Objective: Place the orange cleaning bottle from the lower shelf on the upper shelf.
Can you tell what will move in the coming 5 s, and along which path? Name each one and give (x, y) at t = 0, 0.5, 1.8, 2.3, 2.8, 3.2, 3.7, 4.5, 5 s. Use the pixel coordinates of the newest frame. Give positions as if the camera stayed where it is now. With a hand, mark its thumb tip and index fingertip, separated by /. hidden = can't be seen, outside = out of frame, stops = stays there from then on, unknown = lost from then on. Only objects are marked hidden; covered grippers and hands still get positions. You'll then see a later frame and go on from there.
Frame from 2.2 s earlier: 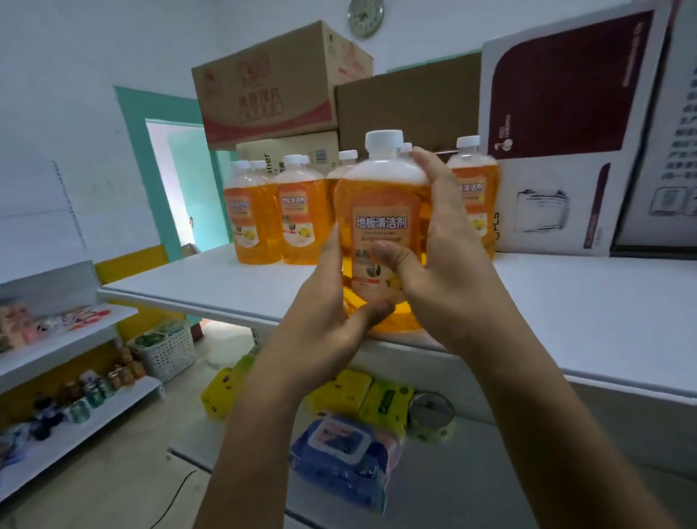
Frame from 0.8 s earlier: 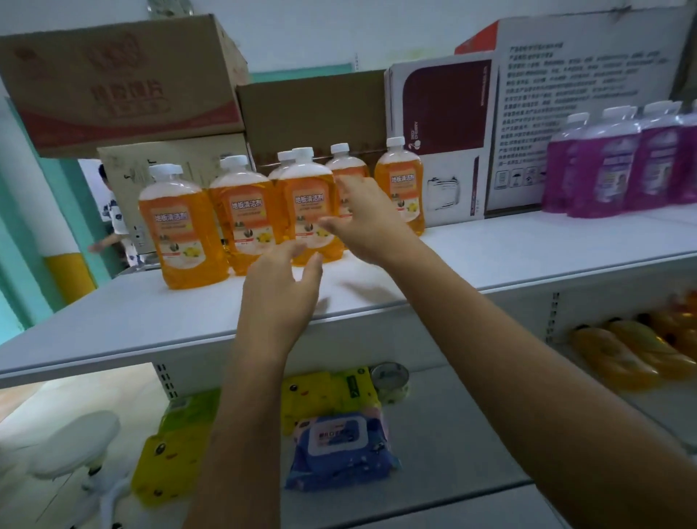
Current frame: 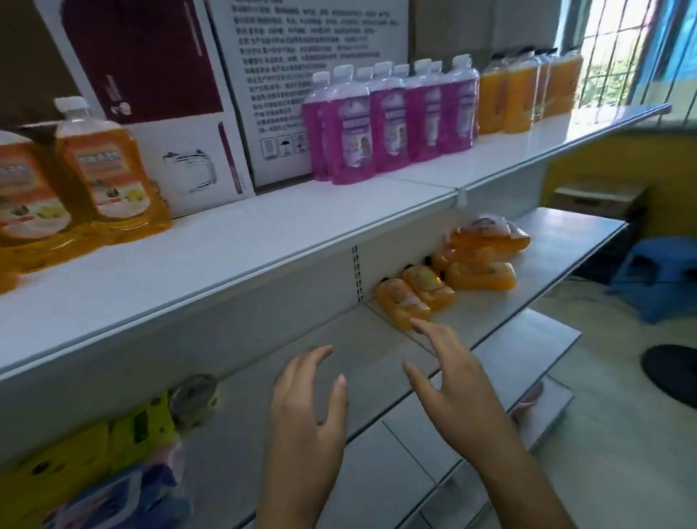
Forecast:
orange cleaner bottle with white cap: (485, 237) (485, 237) (485, 237) (489, 237) (494, 235) (546, 200) (560, 209) (532, 241) (518, 309)
left hand: (341, 375)/(339, 347) (521, 298)/(509, 275) (517, 236)/(493, 231) (525, 227)/(486, 228) (525, 226)/(498, 226) (576, 209)/(541, 191) (590, 209)/(547, 197) (556, 248)/(509, 242) (550, 311)/(498, 305)
right hand: (403, 361)/(405, 316) (578, 297)/(579, 266) (531, 230)/(523, 218) (467, 224)/(454, 220) (479, 227)/(467, 227) (539, 191)/(526, 177) (551, 205)/(532, 191) (522, 236)/(505, 204) (511, 308)/(461, 262)

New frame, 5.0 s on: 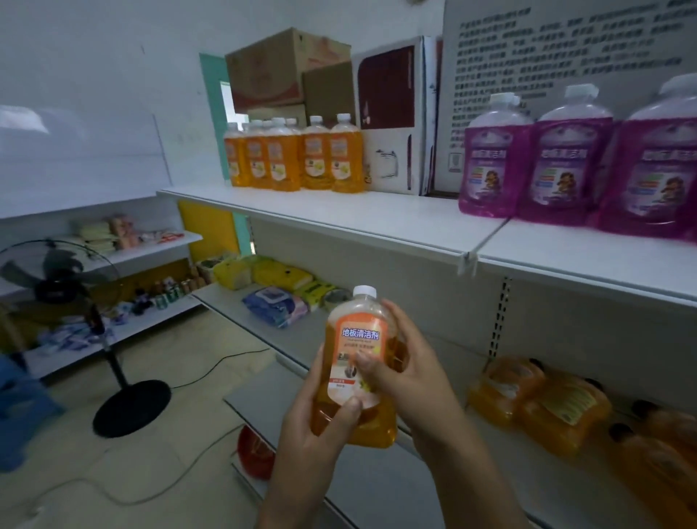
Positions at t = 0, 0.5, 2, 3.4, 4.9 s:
orange cleaner bottle with white cap: (359, 369) (254, 306) (286, 158) (230, 147) hidden
left hand: (365, 396)/(339, 339) (249, 331)/(236, 288) (276, 193)/(281, 197) (231, 209)/(230, 190) (632, 518)/(612, 454)
right hand: (354, 359)/(378, 302) (250, 297)/(274, 250) (302, 173)/(301, 121) (251, 212)/(259, 186) outside

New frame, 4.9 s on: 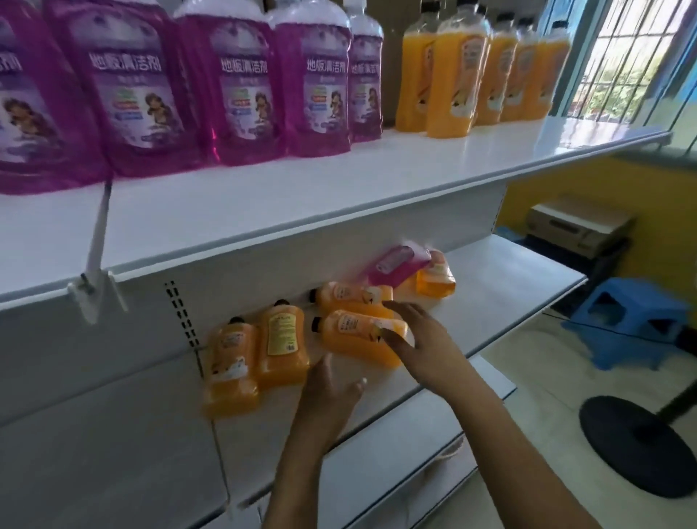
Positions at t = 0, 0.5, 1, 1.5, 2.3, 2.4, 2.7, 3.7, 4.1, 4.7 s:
orange cleaner bottle with black cap: (362, 336) (364, 337) (377, 330) (455, 318) (609, 252) (631, 240) (667, 144) (506, 78) (487, 78) (496, 75)
left hand: (367, 378)/(331, 346) (406, 343)/(329, 343) (427, 357)/(353, 332) (488, 357)/(431, 310) (617, 285)/(579, 231) (637, 276)/(599, 221) (676, 190)/(631, 119) (550, 139)/(506, 165) (548, 140)/(508, 169) (621, 185)/(593, 153)

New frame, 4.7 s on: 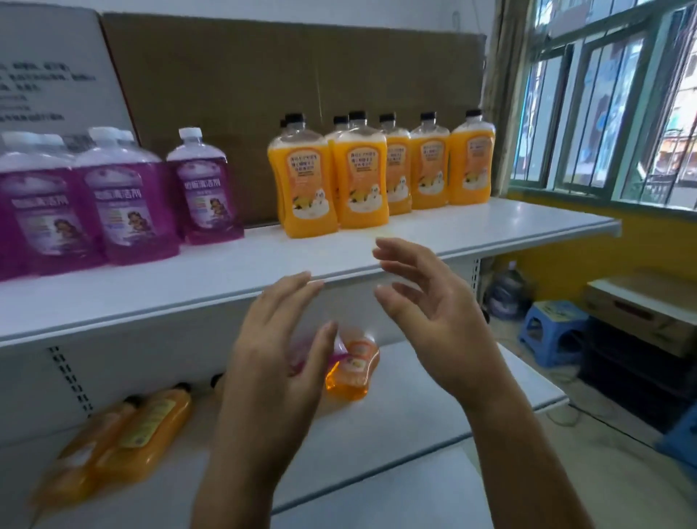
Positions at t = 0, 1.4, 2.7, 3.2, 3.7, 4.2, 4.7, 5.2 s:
orange cleaner bottle with black cap: hidden (254, 404) (368, 402) (423, 399) (521, 362) (593, 195) (454, 172) (414, 168)
left hand: (335, 321)/(323, 278) (256, 469)/(218, 455) (370, 420)/(353, 388) (421, 409)/(400, 375) (547, 387)/(484, 327) (624, 234)/(546, 162) (460, 225)/(425, 210) (447, 224)/(419, 224)
right hand: (379, 289)/(379, 242) (229, 410)/(228, 373) (364, 376)/(371, 348) (435, 364)/(435, 338) (525, 372)/(553, 299) (599, 218)/(621, 121) (454, 189)/(473, 107) (417, 181)/(433, 115)

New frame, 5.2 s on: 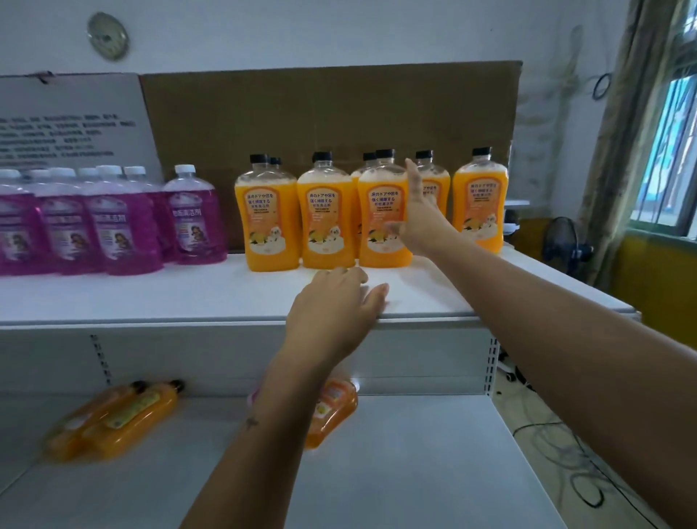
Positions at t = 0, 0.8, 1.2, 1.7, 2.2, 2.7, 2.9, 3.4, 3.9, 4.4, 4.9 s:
orange cleaner bottle with white cap: (330, 409) (330, 409) (330, 409) (327, 406) (337, 427) (352, 452) (359, 446) (442, 509) outside (596, 439) (543, 232)
left hand: (382, 280)/(366, 274) (276, 448)/(278, 422) (285, 437)/(275, 411) (326, 424)/(303, 391) (329, 453)/(309, 411) (352, 505)/(333, 444) (355, 501)/(334, 428) (439, 525)/(417, 465) outside/(473, 525) outside/(552, 387) (484, 288)/(465, 260)
right hand: (388, 225)/(410, 155) (374, 439)/(365, 420) (348, 445)/(350, 427) (320, 400)/(349, 385) (331, 421)/(348, 403) (351, 445)/(372, 415) (364, 434)/(389, 398) (453, 484)/(463, 432) (512, 521)/(519, 451) (625, 468)/(696, 316) (544, 250)/(587, 148)

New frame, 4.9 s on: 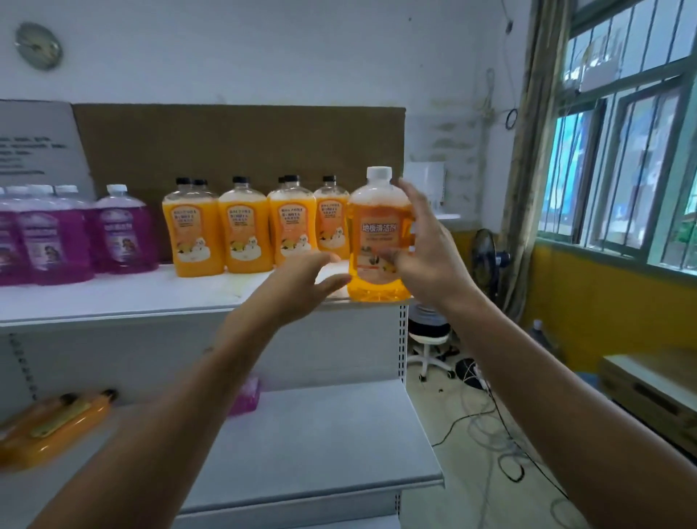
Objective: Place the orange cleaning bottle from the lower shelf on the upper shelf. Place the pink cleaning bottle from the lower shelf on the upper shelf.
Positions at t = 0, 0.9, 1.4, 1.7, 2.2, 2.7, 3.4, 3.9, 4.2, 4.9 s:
orange cleaner bottle with white cap: (380, 237) (344, 223) (341, 225) (341, 225) (341, 225) (341, 225) (341, 225) (341, 225) (341, 225) hidden
pink cleaner bottle: (244, 397) (244, 397) (244, 397) (244, 397) (244, 397) (222, 398) (207, 432) (225, 414) (194, 422) outside
left hand: (347, 278)/(342, 259) (326, 278)/(326, 279) (233, 365)/(237, 344) (207, 427)/(207, 409) (191, 413)/(176, 390) (193, 409)/(187, 391) (191, 426)/(175, 413) (203, 413)/(197, 403) (176, 426)/(166, 408) outside
right hand: (378, 249)/(396, 182) (345, 235)/(370, 190) (330, 366)/(328, 341) (289, 432)/(286, 409) (241, 401)/(250, 371) (238, 414)/(230, 377) (222, 443)/(218, 405) (202, 419)/(206, 418) (182, 423)/(181, 415) outside

